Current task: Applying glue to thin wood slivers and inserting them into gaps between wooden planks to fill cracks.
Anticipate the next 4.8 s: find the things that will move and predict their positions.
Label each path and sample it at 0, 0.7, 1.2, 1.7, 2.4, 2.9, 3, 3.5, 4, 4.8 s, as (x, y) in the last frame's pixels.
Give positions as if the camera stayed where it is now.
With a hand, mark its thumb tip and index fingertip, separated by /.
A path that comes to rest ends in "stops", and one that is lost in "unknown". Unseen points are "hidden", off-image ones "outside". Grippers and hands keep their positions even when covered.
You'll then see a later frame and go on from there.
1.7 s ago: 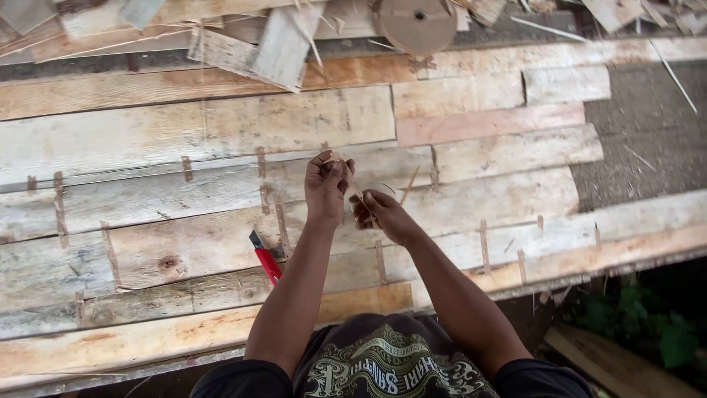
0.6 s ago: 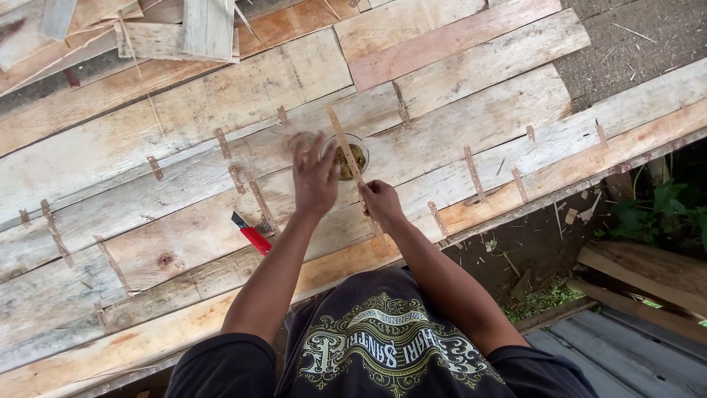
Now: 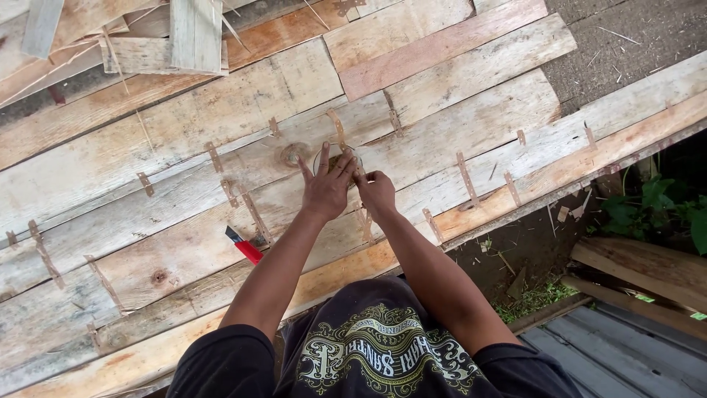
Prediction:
brown perforated paper tape strip: (352, 169) (357, 173) (358, 179) (375, 204) (397, 194) (369, 150) (366, 147) (362, 141) (355, 105) (348, 92)
left hand: (348, 181)/(356, 159) (355, 180)/(356, 159) (351, 183)/(355, 165) (352, 184)/(355, 163) (356, 157)/(386, 166) (341, 95)/(335, 96) (339, 97)/(334, 99) (335, 92)/(334, 95) (325, 44)/(326, 40) (319, 31)/(319, 31)
right hand: (357, 172)/(364, 181) (360, 176)/(371, 170) (363, 182)/(373, 175) (383, 215)/(391, 206) (407, 217)/(416, 202) (391, 187)/(395, 181) (389, 182)/(392, 176) (382, 166)/(384, 163) (366, 135)/(369, 134) (356, 114)/(361, 118)

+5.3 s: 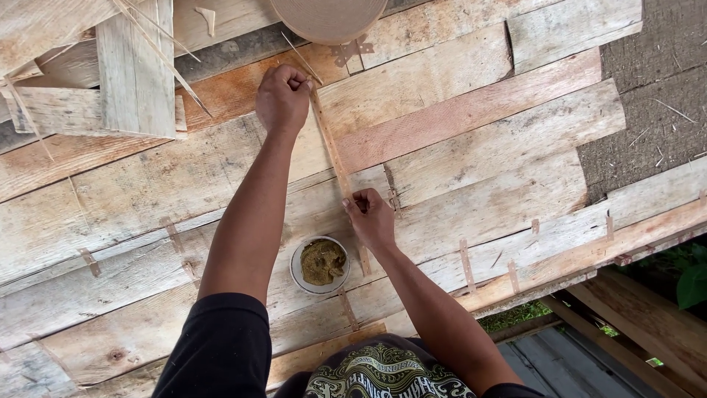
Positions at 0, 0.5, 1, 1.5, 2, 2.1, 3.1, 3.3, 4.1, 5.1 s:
brown perforated paper tape strip: (340, 171) (341, 173) (340, 174) (341, 175) (342, 179) (341, 180) (347, 184) (343, 177) (346, 178) (345, 172)
left hand: (310, 83)/(304, 85) (307, 79)/(300, 82) (316, 96)/(304, 85) (315, 103)/(309, 86) (333, 129)/(318, 93) (332, 133)/(317, 93) (344, 169)/(320, 88) (348, 160)/(319, 86) (341, 167)/(323, 92) (338, 142)/(327, 106)
right hand: (346, 201)/(353, 203) (345, 200)/(352, 205) (343, 199)/(351, 205) (347, 199)/(353, 199) (346, 202)/(352, 210) (345, 204)/(352, 211) (340, 212)/(364, 200) (330, 178)/(332, 163) (348, 124)/(348, 119) (345, 196)/(343, 178)

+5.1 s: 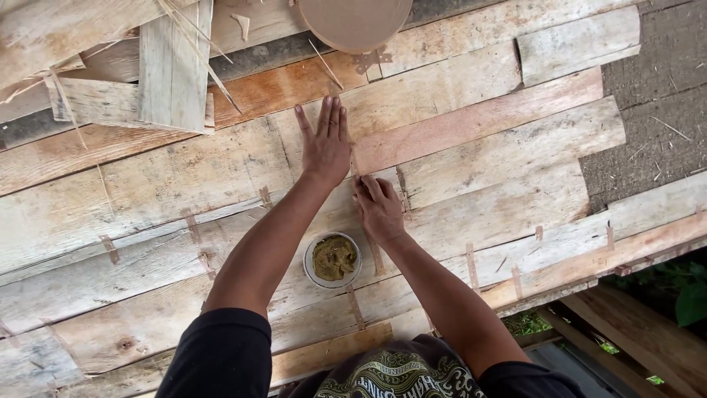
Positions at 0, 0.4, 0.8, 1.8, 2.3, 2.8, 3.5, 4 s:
brown perforated paper tape strip: (357, 172) (355, 175) (357, 179) (352, 156) stops
red utility knife: hidden (241, 353) (241, 353) (241, 353) (241, 353) (222, 342) (286, 309) (379, 212)
left hand: (352, 144)/(344, 109) (350, 176)/(352, 148) (350, 194)/(354, 170) (312, 246)/(310, 234) (308, 275)/(301, 257) (245, 327)/(217, 328) (319, 303)/(284, 281) (379, 238)/(364, 206)
right hand: (356, 195)/(355, 178) (355, 195)/(354, 178) (355, 198)/(355, 180) (358, 258)/(354, 244) (346, 271)/(351, 263) (247, 338)/(248, 322) (291, 289)/(301, 265) (383, 212)/(388, 203)

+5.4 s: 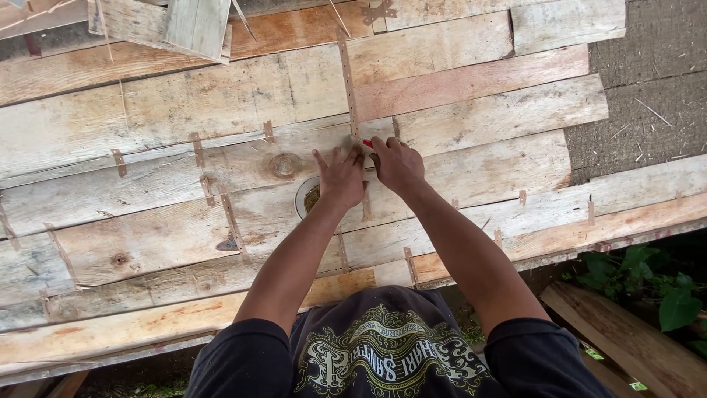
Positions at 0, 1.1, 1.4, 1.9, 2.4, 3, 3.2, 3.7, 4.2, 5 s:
red utility knife: (369, 144) (376, 180) (378, 192) stops
small brown tape scrap: hidden hidden hidden hidden (368, 169) (373, 154) (378, 144) (355, 125) (353, 125) (380, 142)
left hand: (366, 180)/(362, 154) (340, 146)/(343, 131) (341, 144)/(344, 131) (338, 143)/(347, 129) (315, 164)/(322, 156) (355, 138)/(358, 119) (354, 135)/(357, 125) (350, 116)/(351, 116) (354, 106)/(350, 124) (361, 137)/(358, 108)
right hand: (374, 156)/(375, 145) (376, 161)/(377, 149) (362, 142)/(364, 136) (360, 142)/(358, 124) (339, 211)/(343, 204) (374, 153)/(375, 155) (376, 141)/(380, 142) (358, 123)/(359, 129) (355, 124)/(355, 128) (381, 143)/(382, 144)

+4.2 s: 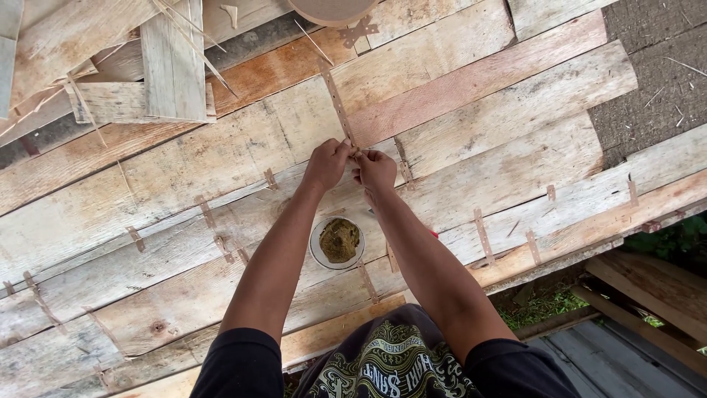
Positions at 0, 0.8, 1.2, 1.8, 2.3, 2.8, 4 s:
small brown tape scrap: (355, 154) (386, 166) stops
left hand: (352, 139)/(350, 154) (365, 168)/(356, 136) (371, 198)/(362, 149) (376, 204)/(366, 155) (363, 199)/(360, 163) (368, 194)/(362, 165) (363, 188)/(365, 166)
right hand: (356, 152)/(358, 154) (387, 167)/(388, 167) stops

